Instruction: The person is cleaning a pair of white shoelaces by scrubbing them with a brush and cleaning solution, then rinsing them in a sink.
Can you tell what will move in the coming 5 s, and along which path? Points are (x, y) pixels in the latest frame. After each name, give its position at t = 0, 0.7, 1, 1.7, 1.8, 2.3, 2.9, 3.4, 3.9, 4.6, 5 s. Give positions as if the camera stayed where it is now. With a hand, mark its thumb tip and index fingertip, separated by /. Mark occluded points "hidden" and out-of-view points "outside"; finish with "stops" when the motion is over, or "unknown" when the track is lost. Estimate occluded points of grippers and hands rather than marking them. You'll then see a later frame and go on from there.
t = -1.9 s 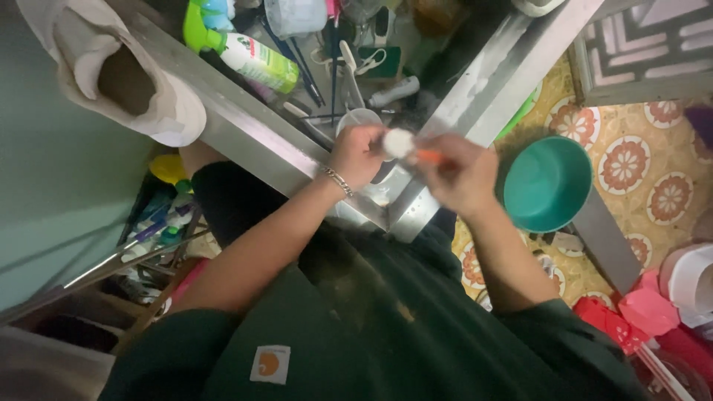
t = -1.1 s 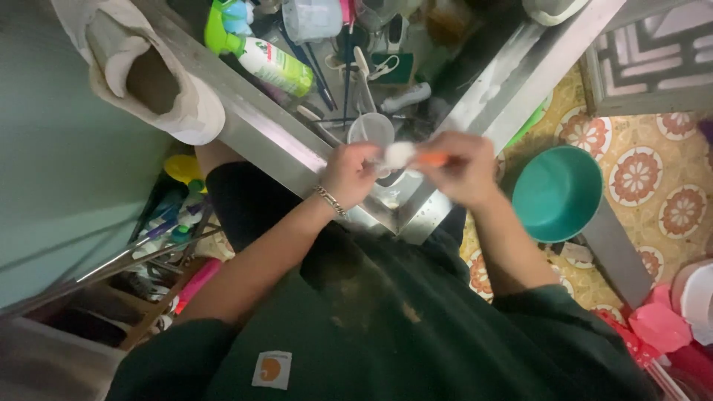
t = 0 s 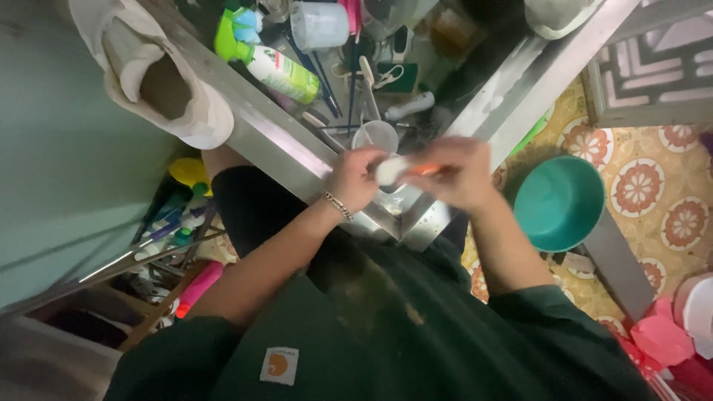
white shoelaces: (374, 175) (377, 162) (383, 168) (378, 168) (379, 168) (380, 184) (379, 191) (370, 166) (374, 189) (376, 174) (369, 173)
white and orange scrub brush: (414, 169) (443, 153) (431, 147) (424, 151) (427, 150) (411, 152) (418, 156) (436, 125) (467, 126) (454, 128) (456, 132)
left hand: (389, 169)/(397, 157) (383, 157)/(387, 147) (382, 162)/(394, 156) (383, 165)/(389, 166) (389, 161)/(391, 160) (388, 171)/(391, 155) (389, 183)/(393, 164) (387, 160)/(384, 155) (388, 180)/(373, 181) (399, 171)/(395, 129) (388, 163)/(392, 138)
right hand: (398, 174)/(407, 161) (430, 149)/(438, 141) (421, 137)/(438, 154) (417, 137)/(439, 157) (428, 129)/(447, 153) (411, 131)/(432, 156) (418, 135)/(437, 158) (417, 131)/(405, 146) (419, 132)/(439, 141) (392, 145)/(407, 153) (414, 142)/(422, 146)

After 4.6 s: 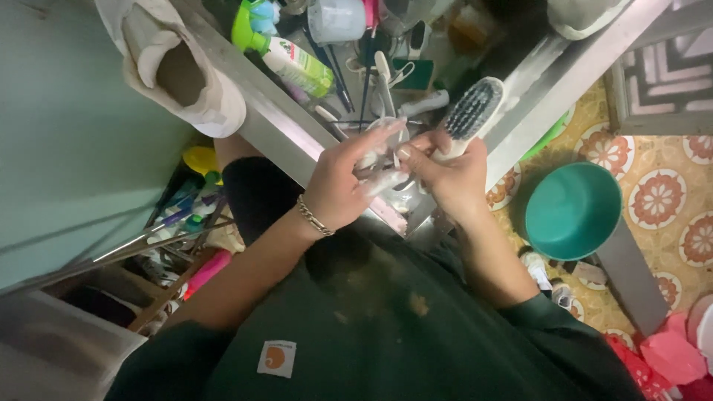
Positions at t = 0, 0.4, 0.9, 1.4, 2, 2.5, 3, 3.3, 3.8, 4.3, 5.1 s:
white shoelaces: (382, 170) (375, 169) (373, 165) (370, 166) (372, 157) (370, 160) (370, 163) (370, 162) (371, 164) stops
white and orange scrub brush: (463, 127) (466, 131) (429, 159) (418, 168) (431, 155) (430, 154) (428, 158) (423, 158) (430, 156) stops
left hand: (405, 169)/(403, 125) (394, 160)/(399, 134) (382, 160)/(391, 141) (375, 160)/(386, 141) (373, 162)/(382, 142) (369, 165)/(380, 146) (364, 170)/(378, 147) (364, 172)/(374, 148) (369, 168)/(379, 150) (370, 168)/(377, 147) (375, 171)/(379, 152)
right hand: (399, 142)/(415, 150) (422, 140)/(431, 144) (419, 164)/(431, 150) (408, 166)/(415, 159) (413, 159)/(418, 154) (410, 158)/(416, 154) (408, 165)/(415, 155) (406, 164)/(409, 161) (409, 165)/(416, 156) stops

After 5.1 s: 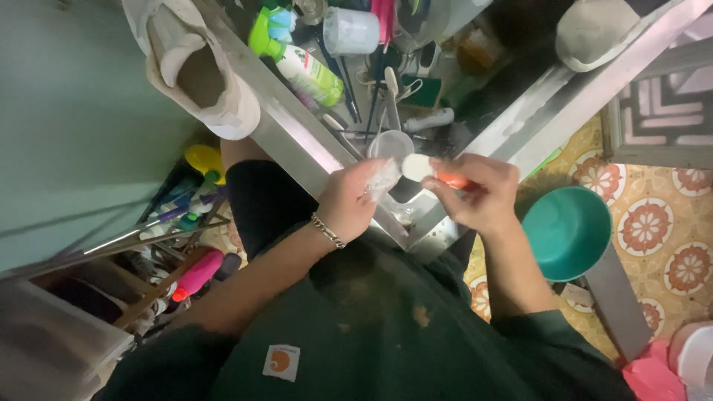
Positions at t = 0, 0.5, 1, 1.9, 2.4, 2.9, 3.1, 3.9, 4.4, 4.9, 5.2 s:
white shoelaces: (382, 178) (380, 142) (403, 83) (411, 29) (407, 32) (386, 15) (375, 15) (434, 44) (403, 68) (365, 114) (359, 130)
white and orange scrub brush: (439, 174) (448, 89) hidden hidden hidden (410, 64) (410, 64) hidden hidden hidden (417, 108)
left hand: (384, 182)/(388, 164) (407, 140)/(409, 119) (403, 98)/(413, 80) outside (399, 26)/(398, 27) outside/(368, 1) outside (413, 64)/(410, 31) (415, 78)/(412, 78) (368, 112)/(371, 110) (361, 133)/(365, 126)
right hand: (415, 179)/(422, 169) (424, 116)/(422, 91) (433, 59)/(397, 73) outside outside/(409, 5) outside outside outside (406, 35)/(400, 34) (395, 87)/(406, 76) (405, 86)/(413, 89)

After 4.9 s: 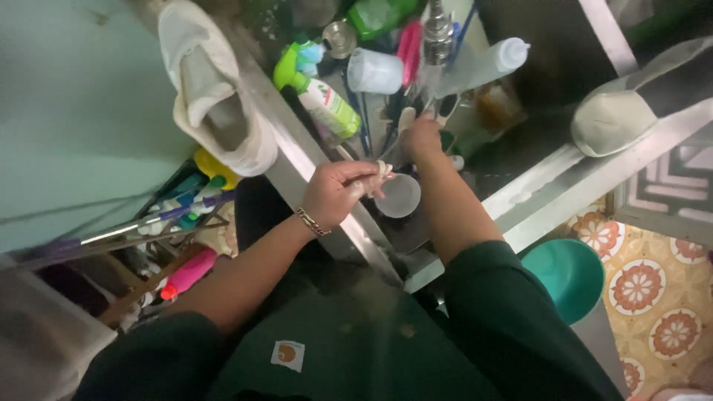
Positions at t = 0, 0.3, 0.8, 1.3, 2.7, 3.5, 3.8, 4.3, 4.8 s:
white shoelaces: (379, 175) (371, 189) (380, 218) (391, 233) (392, 235) (419, 169) (404, 122) (420, 77) (432, 70)
white and orange scrub brush: hidden (429, 155) (441, 201) (446, 203) (441, 214) (437, 134) (450, 117) stops
left hand: (381, 175)/(385, 172) (372, 193)/(376, 186) (395, 212)/(399, 209) (412, 229)/(416, 220) (418, 235)/(423, 230) (422, 180)/(428, 161) (408, 114)/(405, 87) (413, 104)/(399, 85) (394, 89)/(402, 85)
right hand: (411, 132)/(423, 122) (420, 135)/(427, 137) (434, 196)/(447, 214) (447, 199)/(455, 221) (442, 204)/(455, 228) (417, 152)/(422, 145) (434, 111)/(388, 116) (449, 53)/(425, 52) (474, 39)/(448, 70)

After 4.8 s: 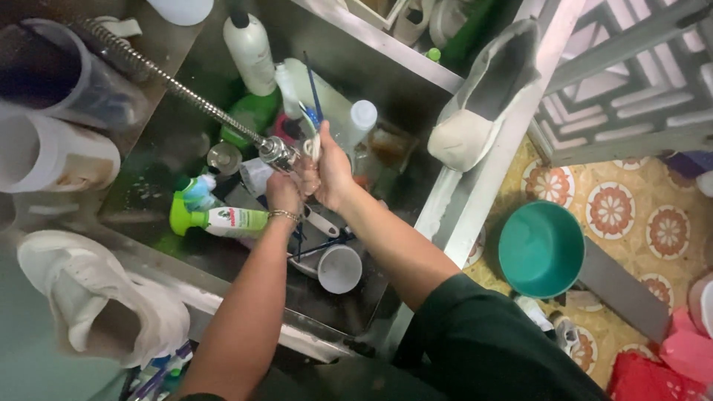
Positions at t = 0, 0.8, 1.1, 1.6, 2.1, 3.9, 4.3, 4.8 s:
white shoelaces: (312, 153) (266, 169) (291, 174) (317, 140) hidden hidden hidden (315, 156)
left hand: (295, 176)/(301, 169) (224, 144)/(241, 152) (232, 157)/(237, 148) (295, 151)/(279, 131) (290, 132)/(306, 133) (293, 139)/(307, 147) (297, 128)/(312, 151) (280, 134)/(318, 110)
right hand: (324, 123)/(316, 157) (294, 196)/(298, 196) (298, 135)/(286, 155) (318, 135)/(303, 133) (314, 171)/(306, 144) (306, 136)/(298, 153) (335, 112)/(334, 125) (349, 104)/(327, 112)

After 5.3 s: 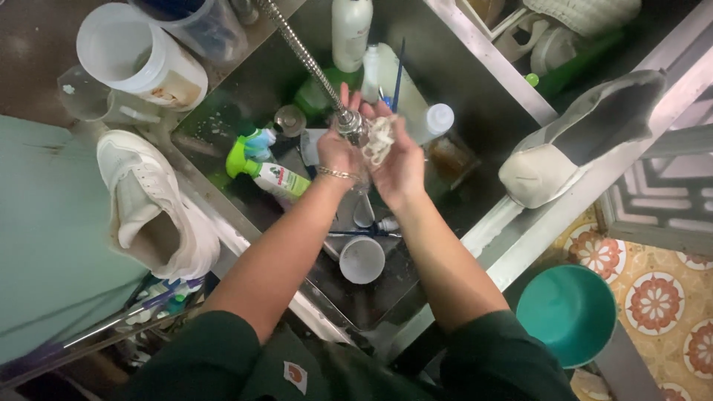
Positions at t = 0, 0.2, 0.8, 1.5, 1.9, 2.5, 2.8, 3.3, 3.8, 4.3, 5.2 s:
white shoelaces: (378, 139) (387, 130) (407, 121) (414, 130) (358, 221) (319, 315) (294, 307) (301, 308) (297, 305) (295, 307) (292, 312)
white and orange scrub brush: (388, 177) (388, 177) (388, 177) (388, 177) (388, 177) (388, 177) (388, 177) (388, 177) (381, 177) (391, 195) (377, 263)
left hand: (341, 111)/(343, 87) (323, 98)/(333, 77) (273, 27)/(277, 31) (287, 80)/(269, 33) (357, 233)/(347, 201) (327, 323)/(316, 311) (289, 301)/(285, 298) (300, 277)/(304, 273) (299, 281)/(308, 259) (303, 282)/(315, 269) (306, 284)/(323, 264)
right hand: (399, 114)/(379, 101) (434, 113)/(398, 91) (468, 117)/(419, 82) (402, 136)/(416, 95) (356, 233)/(403, 162) (326, 306)/(353, 247) (291, 313)/(302, 262) (285, 315)/(294, 276) (375, 184)/(387, 176) (381, 199)/(392, 184) (360, 273)/(366, 264)

